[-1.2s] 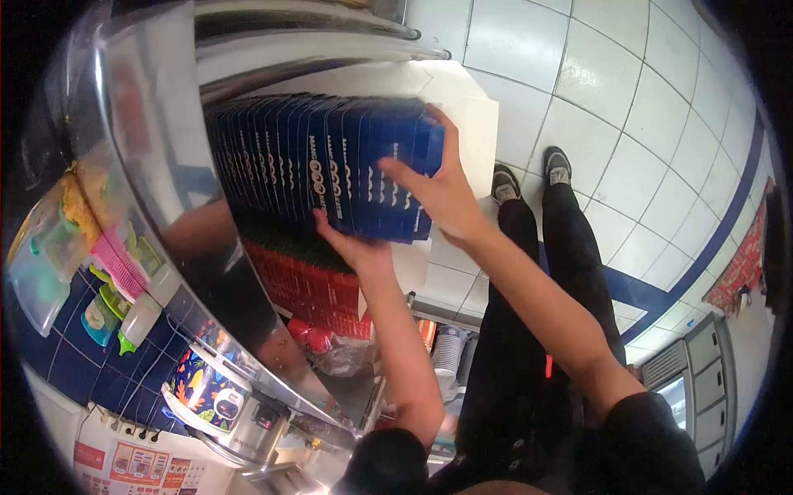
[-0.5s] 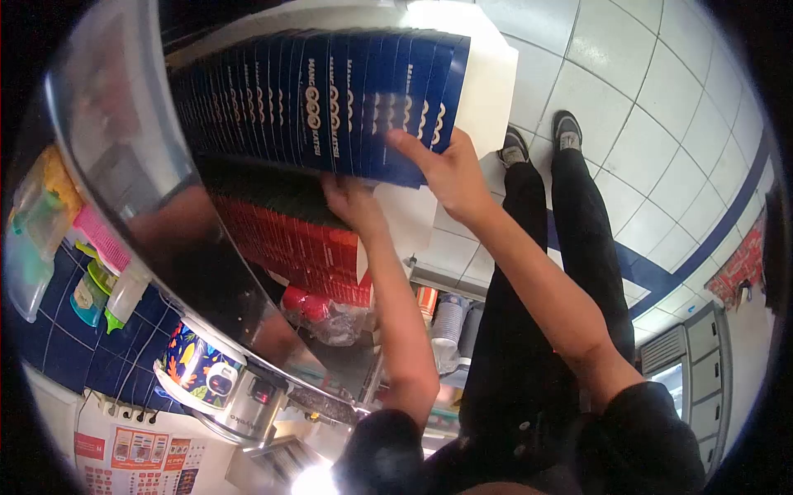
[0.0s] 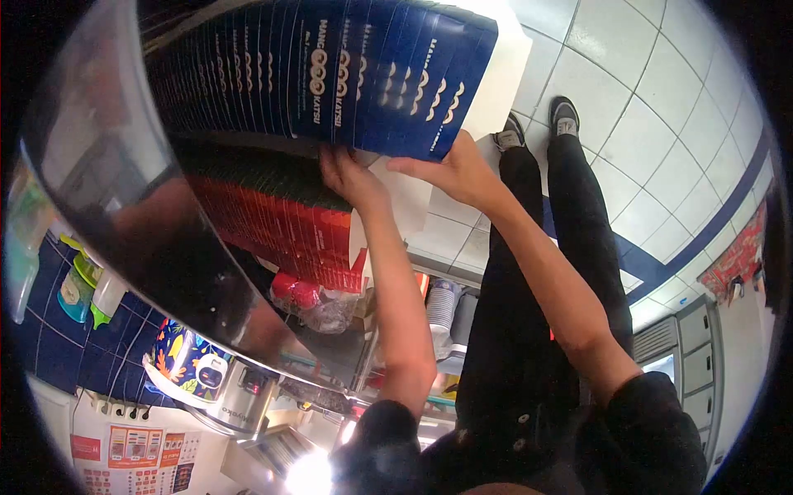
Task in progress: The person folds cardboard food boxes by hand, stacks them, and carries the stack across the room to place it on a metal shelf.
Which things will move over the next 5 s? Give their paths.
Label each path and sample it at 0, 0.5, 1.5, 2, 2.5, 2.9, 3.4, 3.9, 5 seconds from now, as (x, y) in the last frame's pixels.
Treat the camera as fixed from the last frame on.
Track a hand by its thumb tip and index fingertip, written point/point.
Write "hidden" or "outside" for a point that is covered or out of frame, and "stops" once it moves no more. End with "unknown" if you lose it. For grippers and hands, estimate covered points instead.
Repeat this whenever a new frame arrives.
stack of blue cardboard food boxes: (390, 80) (384, 86) (374, 109) (380, 110) (381, 113) (388, 101) (391, 107) (387, 97) (389, 112)
left hand: (334, 141)/(332, 123) (321, 144)/(325, 126) (309, 117)/(307, 135) (311, 127)/(305, 154) (314, 134)/(312, 143) (319, 135)/(333, 118) (325, 146)/(338, 122) (322, 136)/(335, 118) (301, 154)/(326, 122)
right hand: (396, 165)/(395, 132) (402, 133)/(398, 117) (427, 1)/outside (355, 24)/(350, 25) (354, 21)/(347, 23) (355, 5)/(342, 12) (353, 14)/(336, 22) (344, 8)/(333, 13) (340, 30)/(315, 23)

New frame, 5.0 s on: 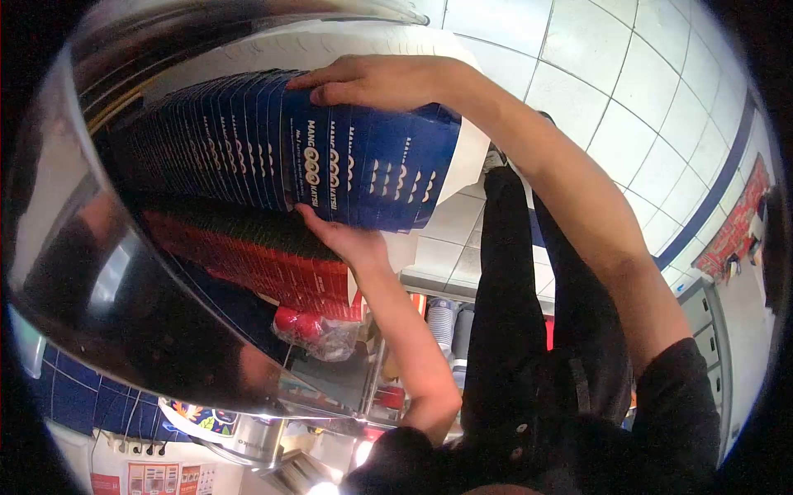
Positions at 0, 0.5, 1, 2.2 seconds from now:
stack of blue cardboard food boxes: (369, 165) (368, 164) (357, 156) (352, 152)
right hand: (318, 98)/(295, 85) (310, 100)/(302, 80) (327, 104)/(336, 66) (412, 152)/(435, 110)

